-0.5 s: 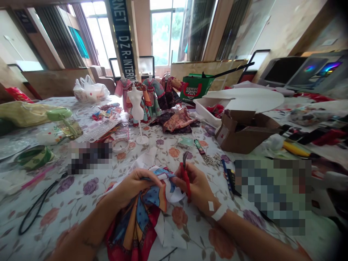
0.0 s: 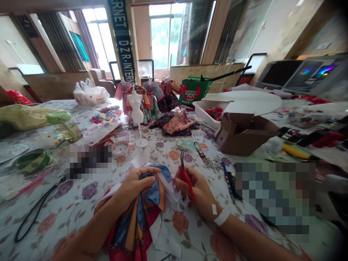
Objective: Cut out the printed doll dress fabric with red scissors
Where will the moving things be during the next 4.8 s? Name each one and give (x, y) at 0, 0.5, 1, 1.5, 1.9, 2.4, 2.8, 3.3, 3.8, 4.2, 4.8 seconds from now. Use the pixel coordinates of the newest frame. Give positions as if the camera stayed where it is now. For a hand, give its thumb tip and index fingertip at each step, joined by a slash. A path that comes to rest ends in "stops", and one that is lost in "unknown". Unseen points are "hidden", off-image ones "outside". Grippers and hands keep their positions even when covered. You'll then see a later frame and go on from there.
red-handled scissors: (186, 179) (184, 191) (181, 200) (182, 193) (181, 199) stops
left hand: (158, 177)/(160, 171) (154, 179)/(157, 169) (155, 173)/(155, 164) (152, 171)/(153, 161) (156, 176)/(155, 163) (155, 182)/(156, 165) (157, 186)/(158, 166) (159, 189)/(159, 166) (158, 185)/(159, 166) stops
right hand: (173, 178)/(177, 180) (175, 195)/(181, 205) (171, 205)/(181, 208) (174, 197)/(182, 206) (171, 204)/(181, 208) (172, 206)/(185, 209) (171, 206)/(184, 209) (170, 204)/(180, 207) (170, 204)/(181, 207) (169, 201)/(180, 208) (170, 199)/(184, 208)

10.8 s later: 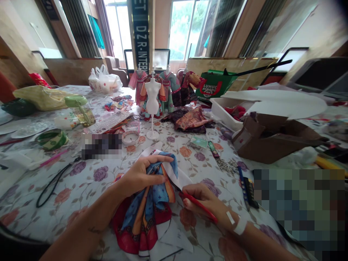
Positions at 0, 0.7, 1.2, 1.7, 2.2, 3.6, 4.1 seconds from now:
left hand: (168, 179)/(172, 161) (167, 180)/(171, 161) (163, 183)/(170, 156) (159, 167)/(160, 159) (162, 164)/(163, 156) (164, 169)/(168, 166) (166, 178)/(169, 167)

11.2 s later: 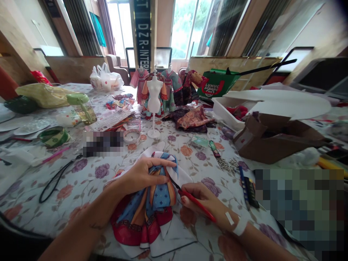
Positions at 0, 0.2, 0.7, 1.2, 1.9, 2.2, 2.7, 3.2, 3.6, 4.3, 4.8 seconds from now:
left hand: (170, 180)/(175, 166) (170, 180)/(176, 166) (171, 180)/(176, 166) (171, 181)/(176, 166) (169, 178)/(174, 166) (167, 171)/(172, 159) (161, 157)/(164, 155) (162, 166)/(163, 152) (161, 161)/(163, 151) (167, 172)/(168, 163) (167, 178)/(172, 160)
right hand: (179, 194)/(188, 208) (180, 194)/(188, 208) (180, 193)/(185, 208) (180, 194)/(186, 209) (179, 194)/(187, 209) (178, 195)/(187, 208) (178, 195)/(185, 206) (177, 198)/(188, 207) stops

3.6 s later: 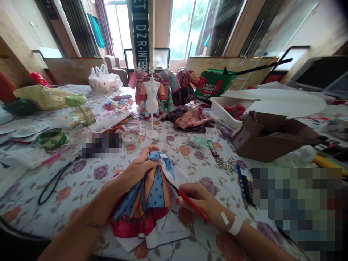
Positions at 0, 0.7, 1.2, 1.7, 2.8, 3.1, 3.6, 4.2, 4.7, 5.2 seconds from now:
left hand: (159, 162)/(160, 151) (164, 172)/(166, 163) (164, 177)/(170, 160) (161, 164)/(168, 168) (166, 182)/(171, 169) (168, 181)/(171, 167) (168, 179)/(171, 165) (166, 180)/(170, 166) (166, 181)/(170, 167) (168, 183)/(172, 169)

